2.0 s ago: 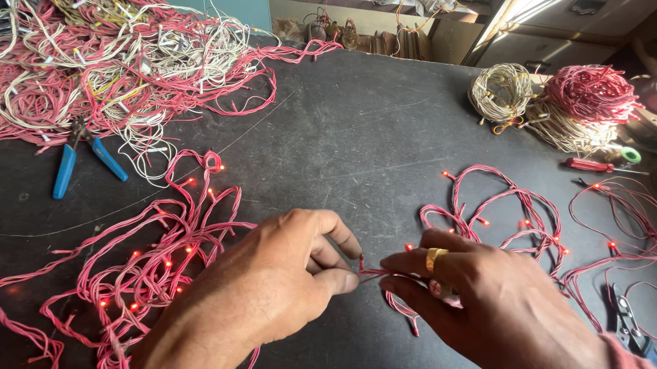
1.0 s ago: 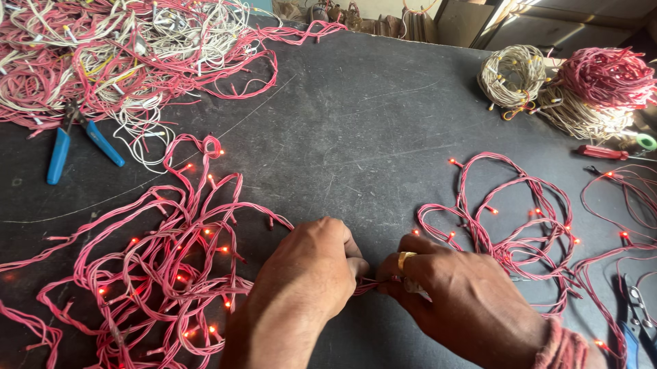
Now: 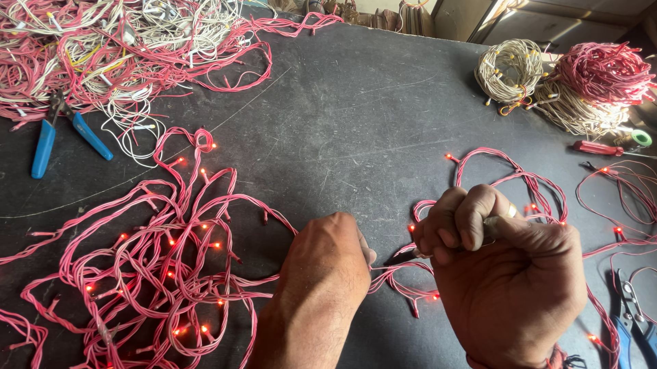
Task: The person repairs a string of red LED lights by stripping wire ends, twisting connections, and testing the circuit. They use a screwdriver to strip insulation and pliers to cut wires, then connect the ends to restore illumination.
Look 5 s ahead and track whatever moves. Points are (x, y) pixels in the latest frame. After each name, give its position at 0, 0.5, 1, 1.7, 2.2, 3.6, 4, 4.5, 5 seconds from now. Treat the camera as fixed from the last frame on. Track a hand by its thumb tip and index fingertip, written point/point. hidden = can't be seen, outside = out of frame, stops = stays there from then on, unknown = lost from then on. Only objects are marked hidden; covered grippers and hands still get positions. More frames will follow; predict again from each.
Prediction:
pink string of red LED lights: (380, 278) (381, 279) (380, 279) (381, 278) (378, 277) (360, 267) (365, 265) (376, 281) (373, 284)
clear-handled tester screwdriver: (478, 232) (479, 231) (477, 233) (467, 235) hidden (424, 263) (419, 269) stops
left hand: (351, 254)/(355, 265) (351, 258)/(353, 269) (355, 260)/(352, 269) (355, 260)/(350, 265) (355, 247)/(348, 251) (194, 215)/(170, 227) (336, 195)/(330, 181) (348, 264)/(345, 261) (348, 250)/(336, 251)
right hand: (526, 223)/(479, 245) (521, 225)/(470, 244) (517, 225)/(472, 244) (515, 221)/(464, 234) (524, 163)/(497, 186) (390, 273)/(382, 261) (390, 273)/(377, 267) (398, 276)/(384, 265) (385, 274)/(378, 261)

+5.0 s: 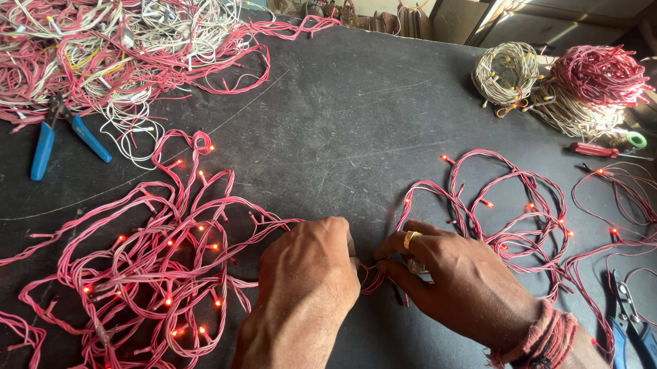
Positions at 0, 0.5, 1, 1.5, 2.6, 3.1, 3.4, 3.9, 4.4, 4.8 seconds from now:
pink string of red LED lights: (372, 285) (381, 294) (383, 296) stops
clear-handled tester screwdriver: (417, 266) (498, 226) (480, 240) (472, 245) (458, 246) stops
left hand: (347, 251)/(334, 252) (365, 259)/(343, 257) (363, 258)/(343, 261) (362, 257)/(345, 264) (354, 253)/(348, 272) (353, 255)/(347, 273) (357, 260)/(346, 272) (354, 256)/(346, 268) (356, 260)/(345, 272) (354, 270)/(341, 273)
right hand: (383, 274)/(377, 262) (543, 188)/(505, 224) (524, 220)/(482, 250) (510, 222)/(475, 256) (499, 222)/(455, 242) (514, 224)/(467, 247) (511, 222)/(462, 242) (507, 225)/(460, 256) (502, 223)/(456, 250) (508, 224)/(455, 245)

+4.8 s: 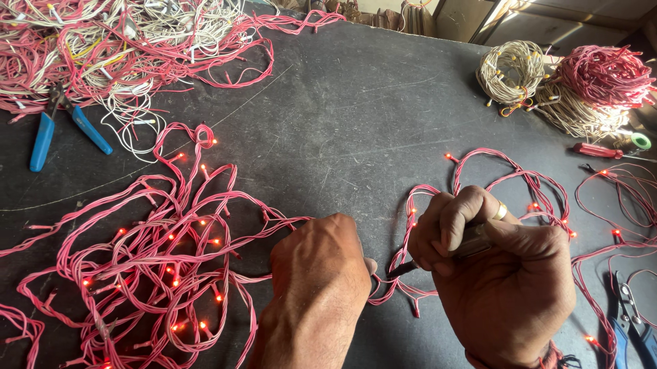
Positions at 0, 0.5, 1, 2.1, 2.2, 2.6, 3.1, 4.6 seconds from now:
left hand: (356, 268)/(343, 270) (361, 266)/(344, 268) (360, 267)/(345, 273) (358, 267)/(344, 273) (359, 267)/(345, 273) (358, 267)/(338, 267) (356, 270)/(340, 272) (374, 267)/(344, 267)

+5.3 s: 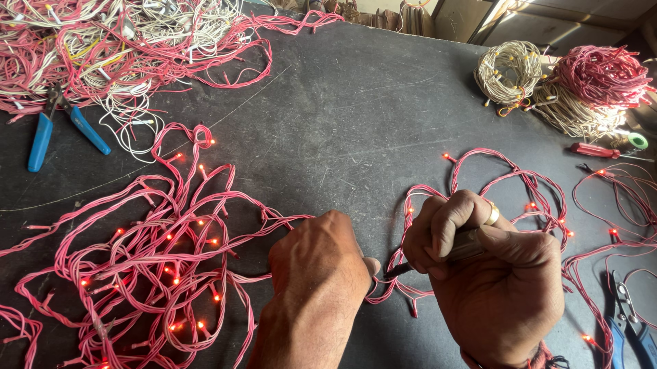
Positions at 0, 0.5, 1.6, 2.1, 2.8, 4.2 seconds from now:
pink string of red LED lights: (381, 298) (381, 297) (392, 269) (415, 203) (415, 215) (419, 227)
clear-handled tester screwdriver: (459, 249) (471, 239) hidden (472, 245) (482, 242) (496, 233)
left hand: (373, 267)/(341, 269) (362, 268)/(347, 263) (387, 248)/(384, 235) (405, 213)/(400, 196) (409, 219)/(396, 156) (410, 233)/(397, 229)
right hand: (504, 230)/(448, 252) (519, 222)/(467, 239) (512, 210)/(485, 199) (406, 236)/(405, 232) (435, 229)/(430, 207) (434, 225)/(426, 223)

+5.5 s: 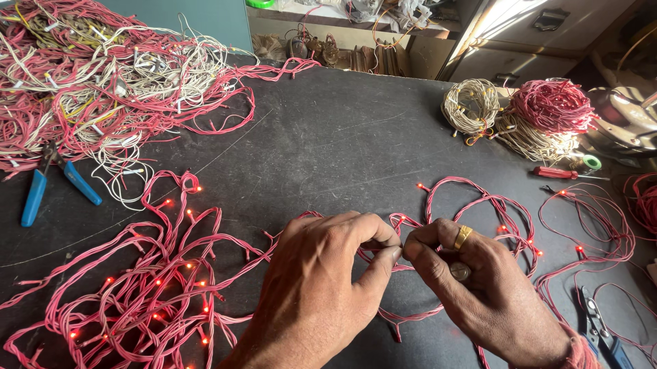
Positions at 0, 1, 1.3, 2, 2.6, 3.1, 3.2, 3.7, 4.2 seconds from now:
pink string of red LED lights: (400, 256) (395, 252) (392, 258) (397, 260) (392, 246) (373, 273) (376, 267) (384, 262) (388, 244)
clear-handled tester screwdriver: (460, 272) (468, 276) (458, 289) (451, 273) (445, 266) (428, 303) (429, 296) (432, 311) (483, 249)
left hand: (397, 254)/(386, 244) (384, 250)/(375, 249) (384, 265)/(374, 260) (387, 256)/(380, 253) (384, 250)/(374, 246) (366, 274)/(359, 263) (366, 272)/(357, 263) (377, 265)/(366, 258) (364, 244)/(359, 242)
right hand: (420, 260)/(414, 254) (416, 271)/(410, 254) (408, 284)/(402, 260) (412, 251)/(403, 264) (406, 260)/(400, 271) (384, 284)/(384, 286) (391, 276)/(385, 286) (409, 259)/(405, 290) (428, 242)/(424, 232)

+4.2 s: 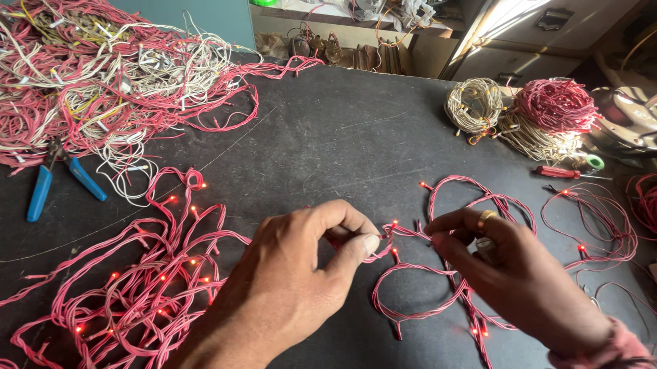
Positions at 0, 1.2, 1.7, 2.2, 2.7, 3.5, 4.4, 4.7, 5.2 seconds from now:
pink string of red LED lights: (390, 242) (357, 272) (366, 303) (364, 284) (373, 292) (380, 306) stops
clear-handled tester screwdriver: (485, 248) (468, 272) (434, 298) (426, 282) (440, 263) (468, 261) (459, 262) (440, 253) (445, 254)
left hand: (366, 241)/(361, 240) (311, 236)/(304, 236) (349, 296)/(345, 284) (345, 271)/(341, 273) (351, 280)/(350, 282) (346, 287)/(352, 293) (349, 286)/(353, 289) stops
right hand: (430, 240)/(426, 231) (416, 289)/(415, 275) (392, 317)/(376, 304) (390, 286)/(382, 266) (403, 269)/(395, 252) (508, 254)/(468, 272) (494, 246)/(463, 271) (481, 234)/(434, 247) (489, 234)/(448, 262)

